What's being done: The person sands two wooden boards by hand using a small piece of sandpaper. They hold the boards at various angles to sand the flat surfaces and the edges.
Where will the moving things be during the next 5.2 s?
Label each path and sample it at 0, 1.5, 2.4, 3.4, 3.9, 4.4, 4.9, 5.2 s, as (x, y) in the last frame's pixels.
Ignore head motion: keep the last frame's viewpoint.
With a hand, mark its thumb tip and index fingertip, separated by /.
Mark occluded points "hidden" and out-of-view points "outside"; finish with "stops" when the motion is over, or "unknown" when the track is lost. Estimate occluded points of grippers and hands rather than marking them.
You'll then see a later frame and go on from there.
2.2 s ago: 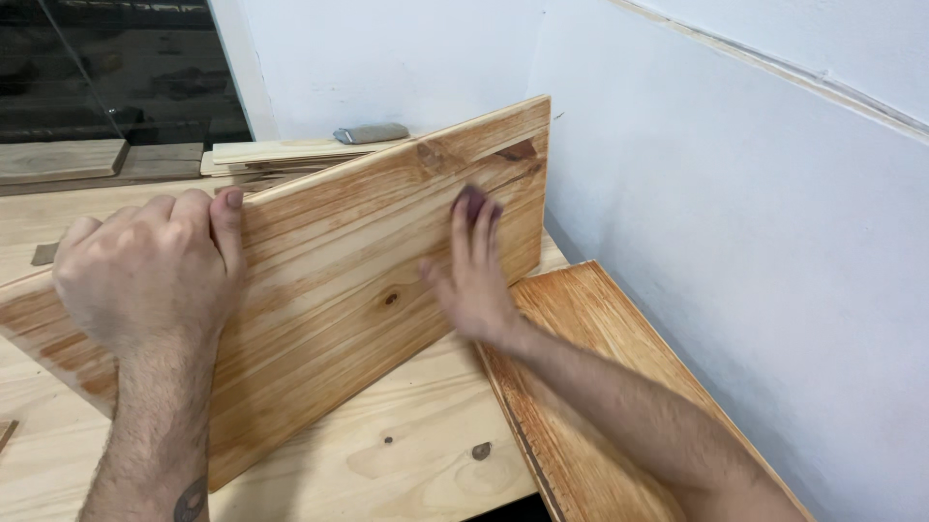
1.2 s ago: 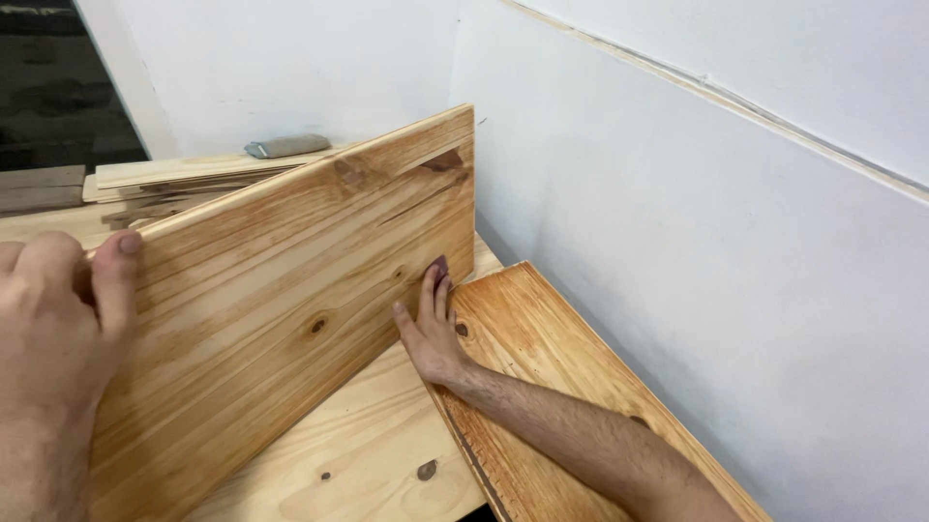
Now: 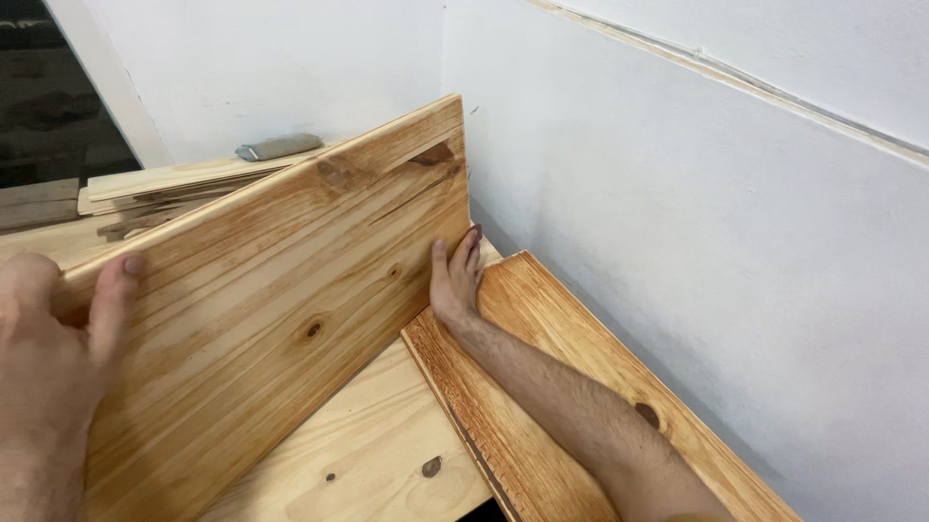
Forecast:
stained pine board with dark streak: (261, 312) (269, 331) (341, 401) (351, 367) (332, 379) (329, 399) (323, 400) (313, 393)
small purple sandpaper piece: (473, 236) (312, 235) (438, 403) (411, 375) (384, 401) (454, 266) (444, 336) (480, 356)
left hand: (126, 252)/(51, 322) (228, 287)/(113, 360) outside/(304, 514) (322, 359)/(300, 360) (327, 304)/(283, 282) (328, 328)/(285, 297) (312, 327)/(283, 293) (303, 317)/(267, 291)
right hand: (442, 240)/(476, 231) (303, 364)/(281, 259) (451, 448)/(426, 403) (407, 477)/(396, 379) outside/(371, 406) (435, 309)/(448, 264) (441, 409)/(439, 329) (478, 435)/(476, 353)

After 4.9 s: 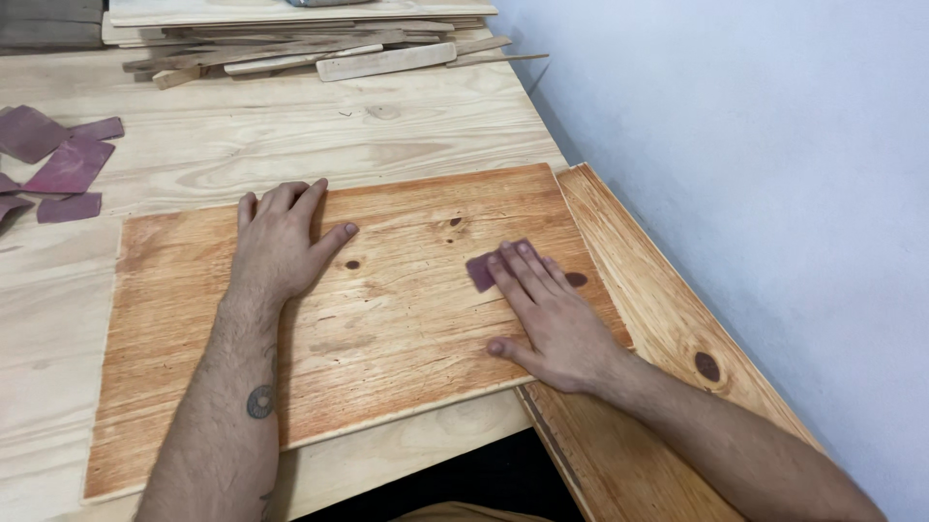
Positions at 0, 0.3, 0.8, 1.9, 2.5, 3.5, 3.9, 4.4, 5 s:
stained pine board with dark streak: (356, 304) (346, 295) (336, 287) (261, 195) (299, 163) (348, 321) (347, 324) (356, 285) (338, 294)
small purple sandpaper piece: (498, 265) (533, 294) (450, 293) (417, 226) (411, 300) (401, 452) (439, 315) (475, 248) (475, 307)
left hand: (352, 226)/(322, 182) (342, 214)/(306, 176) (346, 152)/(284, 196) (264, 13)/(138, 65) (375, 133)/(256, 144) (395, 406)/(399, 379) (388, 419)/(358, 340) (347, 298)/(328, 272) (288, 232)/(268, 194)
right hand: (482, 344)/(492, 255) (518, 376)/(529, 289) (439, 383)/(434, 293) (429, 233)/(417, 214) (428, 291)/(416, 285) (415, 431)/(406, 423) (464, 361)/(445, 304) (453, 323)/(462, 253) (468, 415)/(455, 315)

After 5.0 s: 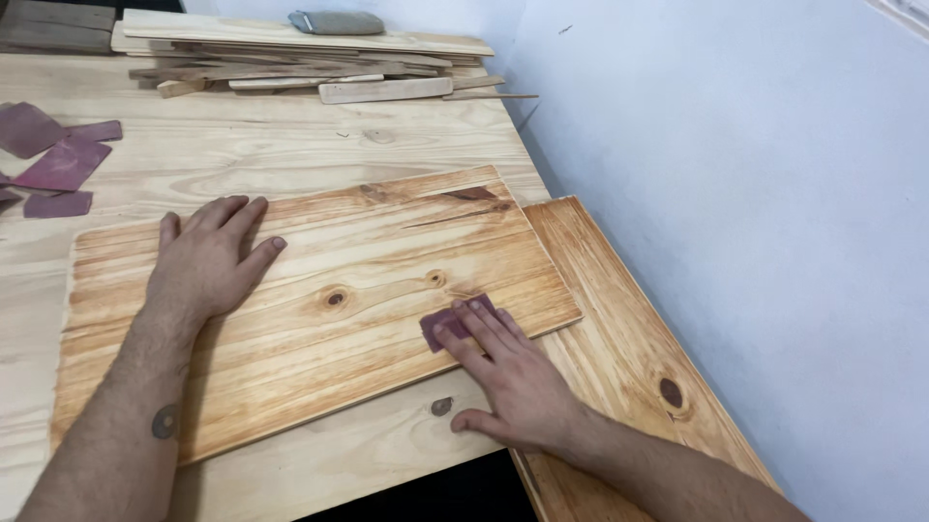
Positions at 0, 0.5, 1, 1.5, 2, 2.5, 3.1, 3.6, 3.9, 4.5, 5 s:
stained pine board with dark streak: (322, 304) (307, 319) (311, 316) (312, 315) (321, 311) (320, 314) (323, 310) stops
small purple sandpaper piece: (457, 322) (525, 301) (513, 299) (442, 326) (432, 304) (409, 268) (444, 203) (408, 206) (386, 207) (340, 260) (411, 344)
left hand: (278, 239)/(261, 202) (258, 235)/(241, 223) (258, 233)/(242, 223) (270, 236)/(243, 222) (275, 234)/(250, 219) (267, 235)/(246, 217) (268, 233)/(247, 215) (266, 230)/(249, 215) (264, 228)/(248, 216) stops
right hand: (444, 428)/(437, 329) (493, 385)/(508, 305) (453, 389)/(489, 301) (405, 447)/(420, 332) (393, 406)/(410, 304) (370, 361)/(387, 273) (394, 261)/(423, 206) (366, 276)/(390, 213) (332, 283)/(361, 213) (300, 373)/(317, 271) (390, 491)/(390, 355)

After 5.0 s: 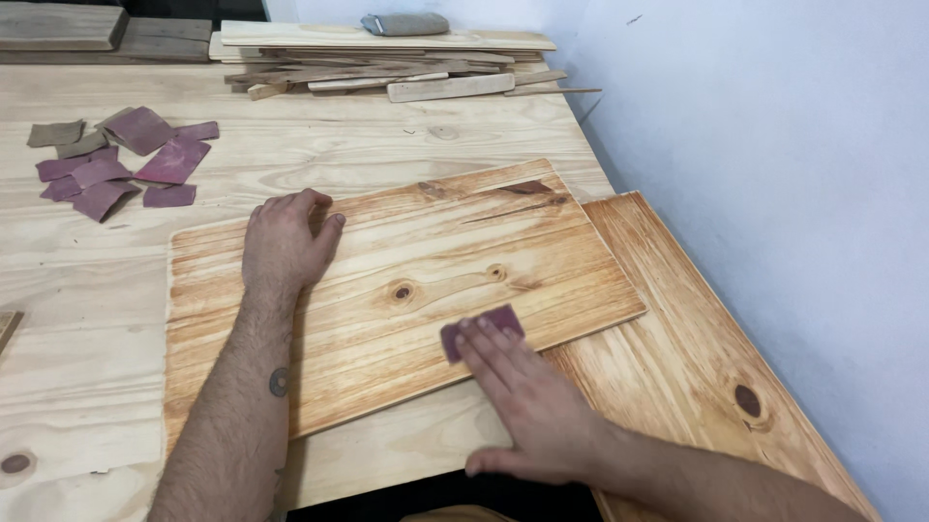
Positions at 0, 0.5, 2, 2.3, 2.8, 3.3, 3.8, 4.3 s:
stained pine board with dark streak: (395, 294) (392, 294) (397, 293) (401, 293) (409, 298) (419, 299) stops
small purple sandpaper piece: (482, 332) (482, 357) (461, 319) (495, 256) (479, 265) (422, 193) (383, 199) (411, 226)
left hand: (338, 219)/(325, 207) (336, 216)/(325, 203) (338, 221)/(328, 204) (334, 221)/(331, 206) (321, 238)/(332, 203) (278, 224)/(284, 221) (267, 221)/(265, 225) (263, 221)/(264, 223)
right hand: (460, 472)/(461, 342) (462, 489)/(462, 366) (434, 424)/(439, 327) (445, 332)/(475, 254) (431, 352)/(458, 273) (359, 244)/(403, 190) (325, 251)/(363, 197) (369, 292)/(393, 228)

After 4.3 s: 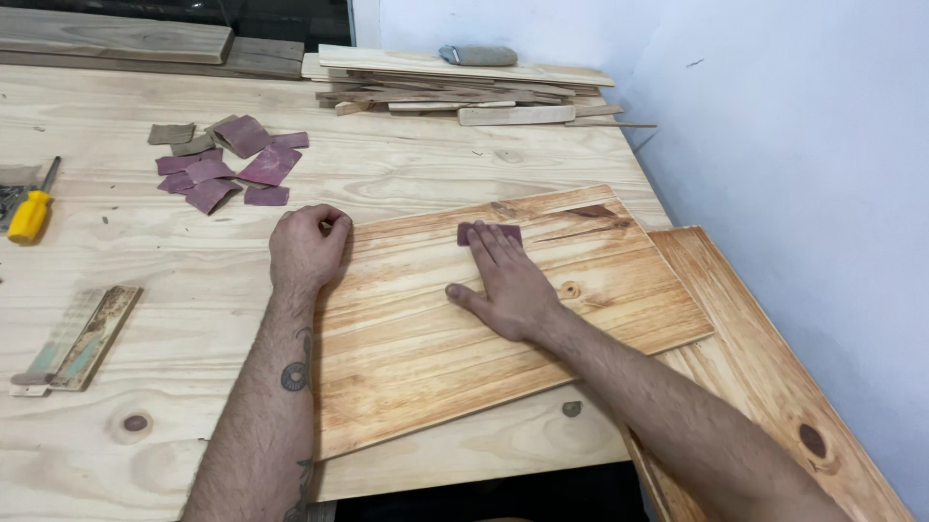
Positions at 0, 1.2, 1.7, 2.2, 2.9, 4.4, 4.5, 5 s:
stained pine board with dark streak: (479, 306) (473, 305) (499, 301) (505, 299) (504, 301) (514, 294) stops
small purple sandpaper piece: (489, 235) (619, 320) (657, 278) (637, 218) (498, 210) (428, 377) (467, 329) (499, 296)
left hand: (345, 221)/(345, 223) (362, 225)/(355, 229) (388, 229)/(380, 225) (390, 227)/(382, 226) (376, 216)/(378, 220) (345, 191)/(359, 221) (353, 195)/(365, 224) (372, 203)/(375, 228)
right hand: (447, 292)/(469, 236) (595, 406)/(597, 324) (609, 335)/(633, 280) (580, 257)/(614, 219) (452, 265)/(477, 211) (428, 512)/(406, 388) (442, 431)/(447, 334) (462, 384)/(479, 298)

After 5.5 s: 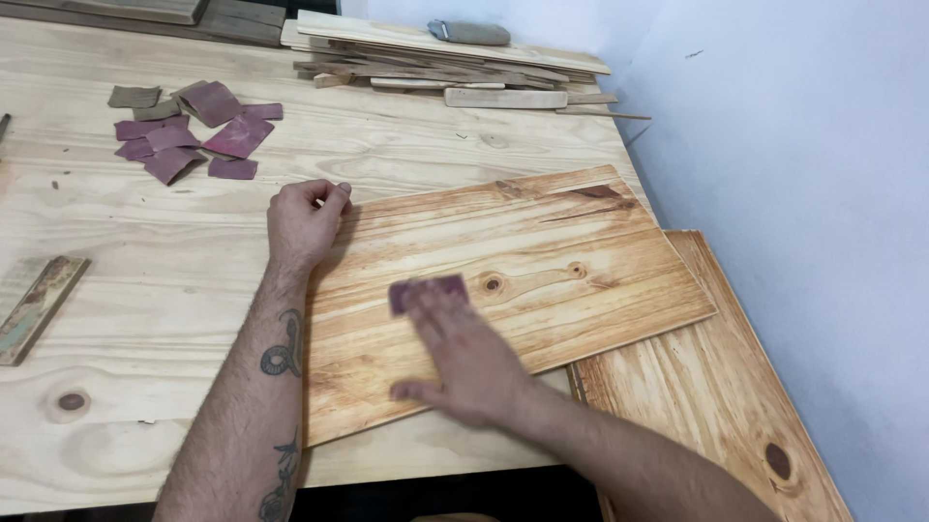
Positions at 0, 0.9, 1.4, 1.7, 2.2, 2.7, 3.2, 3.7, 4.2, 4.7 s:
small purple sandpaper piece: (427, 294) (450, 206) (559, 226) (476, 336) (547, 335) (590, 332) (613, 324) (626, 298) (648, 226) (603, 203)
left hand: (345, 186)/(348, 213) (348, 189)/(351, 210) (346, 192)/(348, 211) (345, 191)/(349, 209) (346, 189)/(348, 216) (344, 192)/(346, 217) (339, 194)/(339, 217) (347, 197)/(343, 206) (364, 209)/(364, 208) (360, 211)/(362, 206)
right hand: (385, 387)/(407, 297) (383, 271)/(427, 212) (509, 275)/(540, 225) (449, 484)/(452, 347) (489, 448)/(528, 336) (520, 426)/(574, 333) (554, 409)/(590, 324) (565, 361)/(601, 294) (580, 241)/(632, 213) (543, 232)/(582, 200)

